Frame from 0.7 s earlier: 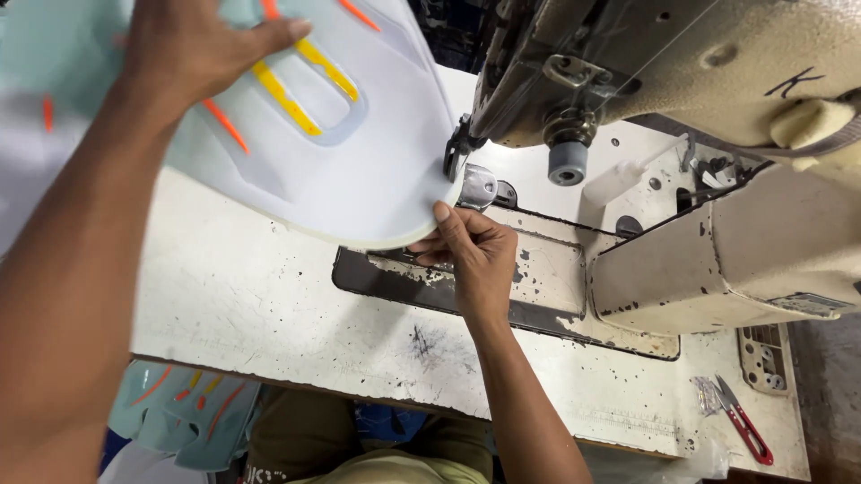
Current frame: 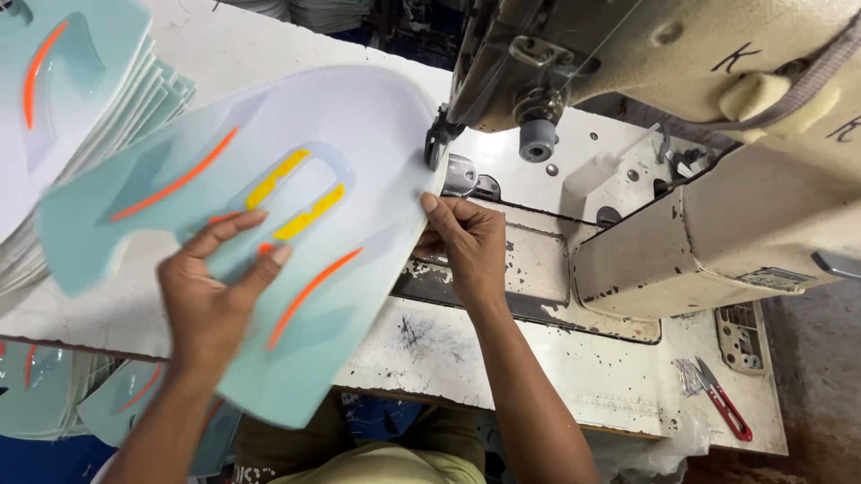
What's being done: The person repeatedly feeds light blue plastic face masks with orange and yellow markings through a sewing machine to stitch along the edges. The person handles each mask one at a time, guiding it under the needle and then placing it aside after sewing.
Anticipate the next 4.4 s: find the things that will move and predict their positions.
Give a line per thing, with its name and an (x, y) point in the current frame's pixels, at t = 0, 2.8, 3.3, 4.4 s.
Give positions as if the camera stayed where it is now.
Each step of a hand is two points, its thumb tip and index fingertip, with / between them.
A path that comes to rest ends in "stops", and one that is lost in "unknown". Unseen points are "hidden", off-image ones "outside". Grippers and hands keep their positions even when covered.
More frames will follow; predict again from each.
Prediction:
light blue mask piece with orange and yellow markings: (276, 222) (347, 130) stops
light blue mask piece with orange and yellow markings: (40, 94) outside (309, 317) (343, 238)
left hand: (287, 253)/(269, 220) (128, 124)/(37, 57) (367, 235)/(369, 179) (433, 194)/(405, 135)
right hand: (428, 200)/(416, 207) (638, 292)/(665, 282) (409, 278)/(401, 276) (467, 176)/(480, 153)

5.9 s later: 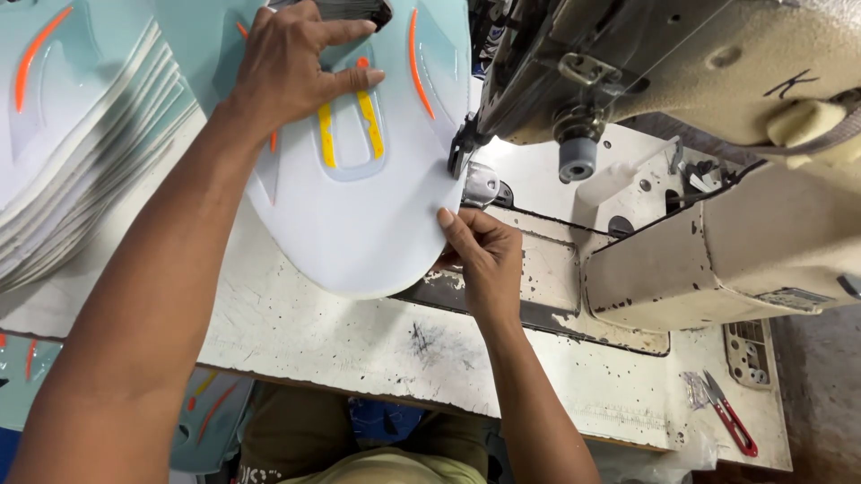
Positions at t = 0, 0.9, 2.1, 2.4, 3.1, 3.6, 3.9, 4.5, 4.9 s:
light blue mask piece with orange and yellow markings: (347, 134) (268, 178) (412, 155) (410, 119) (405, 112) stops
light blue mask piece with orange and yellow markings: (47, 94) (47, 94) (47, 94) (47, 94) (47, 94) (47, 94) outside (346, 314) (339, 286)
left hand: (378, 86)/(362, 30) (246, 226)/(237, 158) (420, 246)/(413, 208) (433, 206)/(422, 173) (400, 180)/(353, 93) (106, 126)/(59, 35) (113, 123)/outside (399, 257)/(408, 200) (397, 222)/(400, 170)
right hand: (444, 217)/(432, 222) (445, 212)/(432, 220) (455, 212)/(444, 220) (807, 277)/(850, 275) (817, 296)/outside (800, 316)/outside (798, 309)/outside (428, 289)/(420, 269) (426, 274)/(414, 283)

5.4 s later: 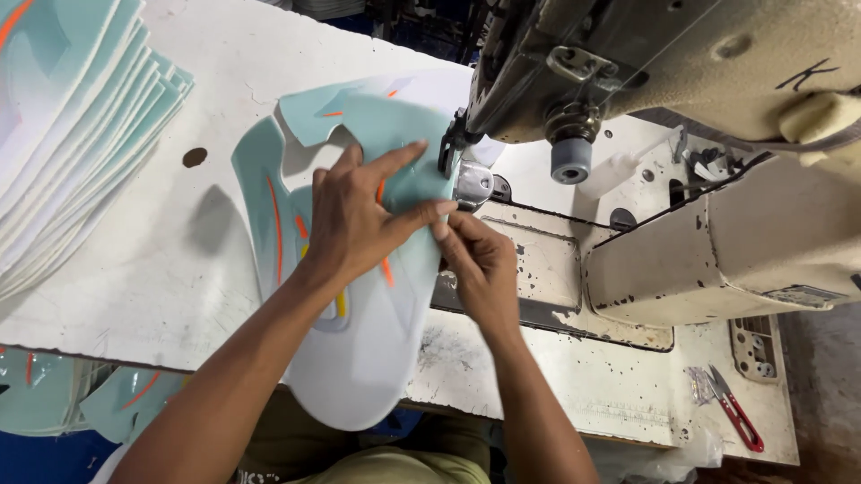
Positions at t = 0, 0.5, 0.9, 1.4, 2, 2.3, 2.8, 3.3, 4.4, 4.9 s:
light blue mask piece with orange and yellow markings: (383, 89) (423, 58) hidden hidden hidden hidden hidden hidden hidden hidden
light blue mask piece with orange and yellow markings: (357, 276) (366, 232) (362, 238) (327, 192) (341, 101) (303, 83) (256, 194) (317, 225) (386, 131) (417, 136)
left hand: (452, 217)/(418, 146) (454, 202)/(417, 138) (383, 223)/(331, 141) (364, 142)/(350, 82) (364, 47)/outside (282, 25)/outside (237, 244)/(224, 186) (338, 258)/(316, 227) (426, 193)/(415, 159) (430, 190)/(422, 123)
right hand: (446, 223)/(434, 227) (467, 143)/(469, 129) (500, 237)/(480, 251) (432, 253)/(422, 273) (445, 204)/(424, 221) (444, 207)/(423, 223) (442, 210)/(423, 226) (418, 295)/(415, 303) unknown

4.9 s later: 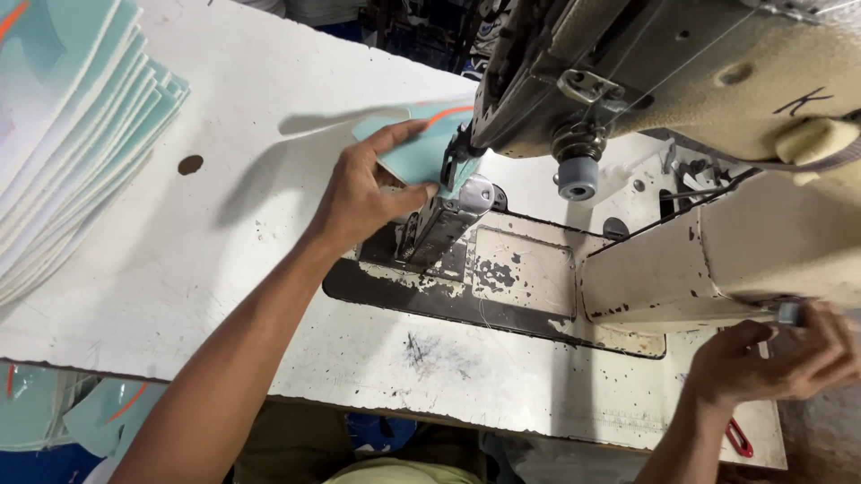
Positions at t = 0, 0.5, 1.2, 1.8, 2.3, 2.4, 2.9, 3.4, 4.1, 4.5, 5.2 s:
light blue mask piece with orange and yellow markings: (424, 141) (405, 124) (405, 124) (405, 124) (405, 124) (405, 124) (405, 124) hidden hidden hidden hidden
light blue mask piece with orange and yellow markings: (38, 74) (38, 74) outside (333, 342) (337, 306) (347, 311) (367, 252) (376, 222) (340, 205) (370, 115) (291, 153)
left hand: (434, 193)/(426, 126) (70, 120)/(15, 16) (58, 44)/outside (393, 247)/(398, 188) (391, 216)/(391, 153) (408, 242)/(401, 174) (463, 197)/(418, 130) (434, 209)/(367, 112) (382, 132)/(366, 72) (391, 67)/(368, 1) (238, 161)/(220, 92)
right hand: (782, 314)/(801, 307) (834, 321)/outside (834, 332)/outside (433, 288)/(423, 285) (432, 258)/(426, 257) (434, 249)/(427, 251) (485, 175)/(496, 139) (502, 135)/(515, 124) (446, 256)/(433, 268) (467, 214)/(447, 217) (460, 210)/(440, 226)

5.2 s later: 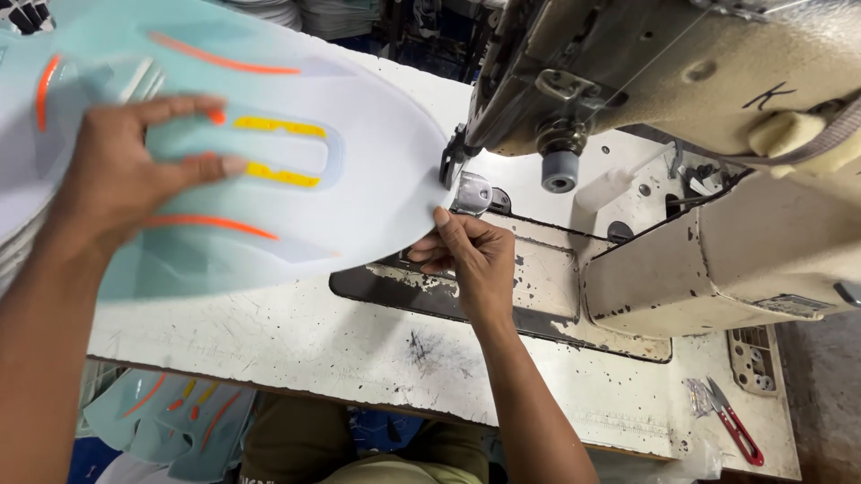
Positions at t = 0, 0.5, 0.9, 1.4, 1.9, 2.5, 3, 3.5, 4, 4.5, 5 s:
light blue mask piece with orange and yellow markings: (269, 155) (316, 236) (343, 183) (387, 171) (386, 134) (391, 136) (391, 136) (391, 136) (391, 136) (391, 136) (413, 67)
light blue mask piece with orange and yellow markings: (34, 114) (34, 114) (34, 114) (34, 114) (34, 114) (34, 114) (67, 113) (319, 323) (330, 294) (362, 269) (380, 208)
left hand: (237, 169)/(223, 107) (336, 294)/(316, 251) (360, 221)/(335, 179) (416, 249)/(406, 208) (436, 194)/(427, 153) (169, 127)/(136, 83) (115, 124)/(84, 18) (378, 256)/(403, 207) (385, 229)/(392, 181) (442, 217)/(420, 156) (462, 191)/(431, 132)
right hand: (442, 213)/(425, 229) (441, 229)/(429, 239) (421, 294)/(415, 305) (442, 219)/(432, 224) (814, 304)/(847, 292) (805, 297)/outside (812, 320)/outside (412, 328)/(410, 285) (425, 279)/(413, 291) (438, 227)/(423, 231) (458, 124)/(465, 102)

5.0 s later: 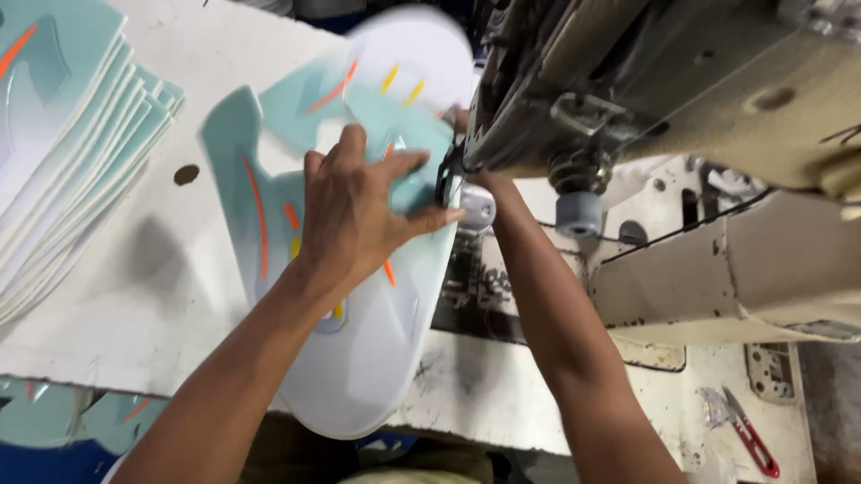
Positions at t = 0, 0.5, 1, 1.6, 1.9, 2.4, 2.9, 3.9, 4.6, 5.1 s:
light blue mask piece with orange and yellow markings: (357, 282) (348, 303) (307, 239) (311, 145) (262, 147) (223, 281) (305, 230) (365, 165) (376, 146) (376, 146)
light blue mask piece with orange and yellow markings: (34, 81) (34, 81) (34, 81) (34, 81) (34, 81) (34, 81) (34, 81) (34, 81) (34, 81) outside
left hand: (455, 225)/(418, 158) (356, 249)/(290, 164) (345, 165)/(331, 98) (330, 83)/(304, 34) (249, 88)/(197, 41) (238, 354)/(214, 281) (343, 280)/(304, 230) (423, 238)/(411, 200) (69, 153)/(9, 45) (55, 101)/outside
right hand: (449, 131)/(456, 106) (503, 286)/(476, 289) (420, 304)/(411, 312) (433, 255)/(413, 262) (433, 256)/(413, 268) (437, 257)/(418, 267) (409, 348)/(407, 358) (852, 351)/outside (839, 386)/outside (843, 387)/outside

